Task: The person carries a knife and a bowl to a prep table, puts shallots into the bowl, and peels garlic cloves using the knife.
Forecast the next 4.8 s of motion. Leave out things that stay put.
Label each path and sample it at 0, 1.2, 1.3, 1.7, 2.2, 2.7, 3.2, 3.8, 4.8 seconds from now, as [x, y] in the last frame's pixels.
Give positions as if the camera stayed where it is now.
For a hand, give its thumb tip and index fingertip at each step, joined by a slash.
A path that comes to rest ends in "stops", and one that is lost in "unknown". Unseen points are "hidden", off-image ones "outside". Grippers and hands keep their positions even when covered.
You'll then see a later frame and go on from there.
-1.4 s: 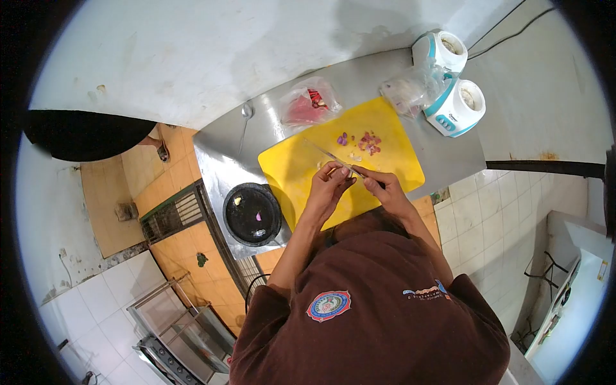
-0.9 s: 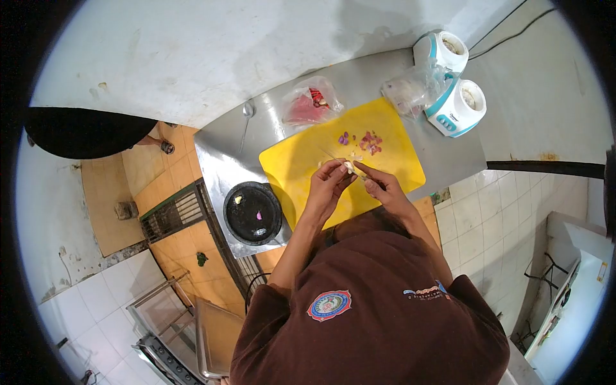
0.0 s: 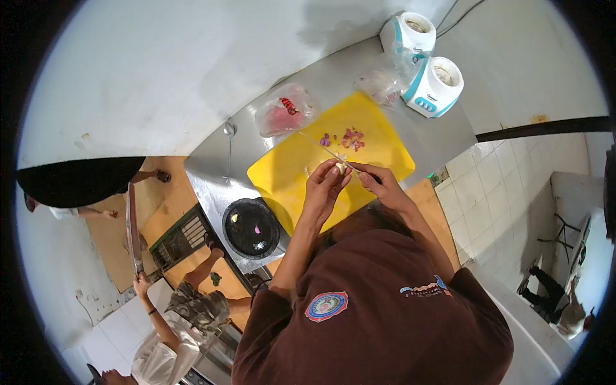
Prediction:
kitchen knife with black handle: [338, 157] [359, 161] [359, 163] [357, 159] [347, 169] [337, 187] [319, 185] [316, 184] [317, 165]
garlic clove: [341, 168] [355, 178] [355, 178] [352, 179] [350, 175] [348, 171] [332, 174] [329, 174] [326, 177]
left hand: [335, 169]/[338, 162] [362, 184]/[357, 171] [363, 184]/[358, 170] [357, 183]/[355, 172] [343, 174]/[346, 165] [342, 172]/[346, 163] [326, 178]/[329, 169] [323, 177]/[327, 170] [323, 179]/[324, 172]
right hand: [360, 176]/[351, 167] [379, 183]/[384, 164] [377, 189]/[379, 170] [376, 185]/[375, 161] [367, 192]/[364, 178] [355, 201]/[358, 171] [339, 197]/[336, 169] [339, 195]/[332, 170] [338, 180]/[331, 162]

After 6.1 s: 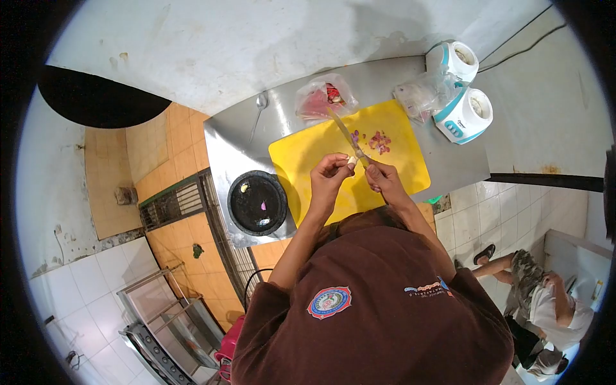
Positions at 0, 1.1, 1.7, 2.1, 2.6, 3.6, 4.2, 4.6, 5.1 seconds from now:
kitchen knife with black handle: [353, 145] [342, 150] [365, 152] [365, 167] [366, 141] [358, 140] [356, 137] [367, 141] [365, 123]
garlic clove: [351, 162] [345, 168] [360, 169] [373, 172] [369, 164] [369, 155] stops
left hand: [349, 165]/[350, 161] [340, 170]/[343, 166] [359, 171]/[354, 166] [375, 175]/[370, 172] [371, 169]/[367, 166] [371, 160]/[355, 148] stops
right hand: [369, 167]/[359, 156] [364, 164]/[364, 179] [390, 166]/[372, 153] [393, 172]/[374, 163] [395, 160]/[378, 153] [388, 155]/[374, 148] [386, 150]/[374, 147] [388, 153]/[375, 149] [392, 147]/[378, 141]

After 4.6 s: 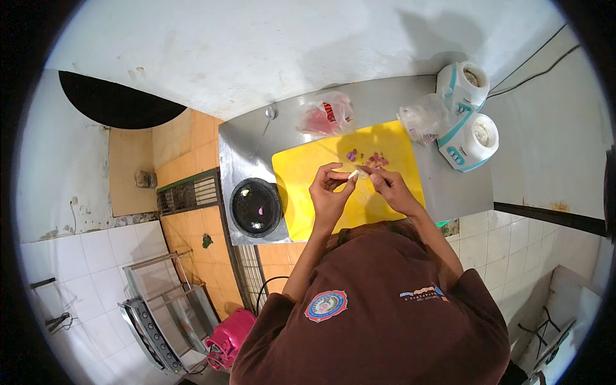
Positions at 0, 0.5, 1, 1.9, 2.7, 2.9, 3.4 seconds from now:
kitchen knife with black handle: [353, 164] [354, 145] [345, 172] [350, 168] [374, 155] [376, 154] [351, 162]
left hand: [355, 178]/[343, 166] [352, 181]/[339, 168] [352, 179]/[342, 170] [348, 179]/[339, 171] [361, 185]/[352, 174] [359, 184]/[354, 175] [353, 181]/[350, 170]

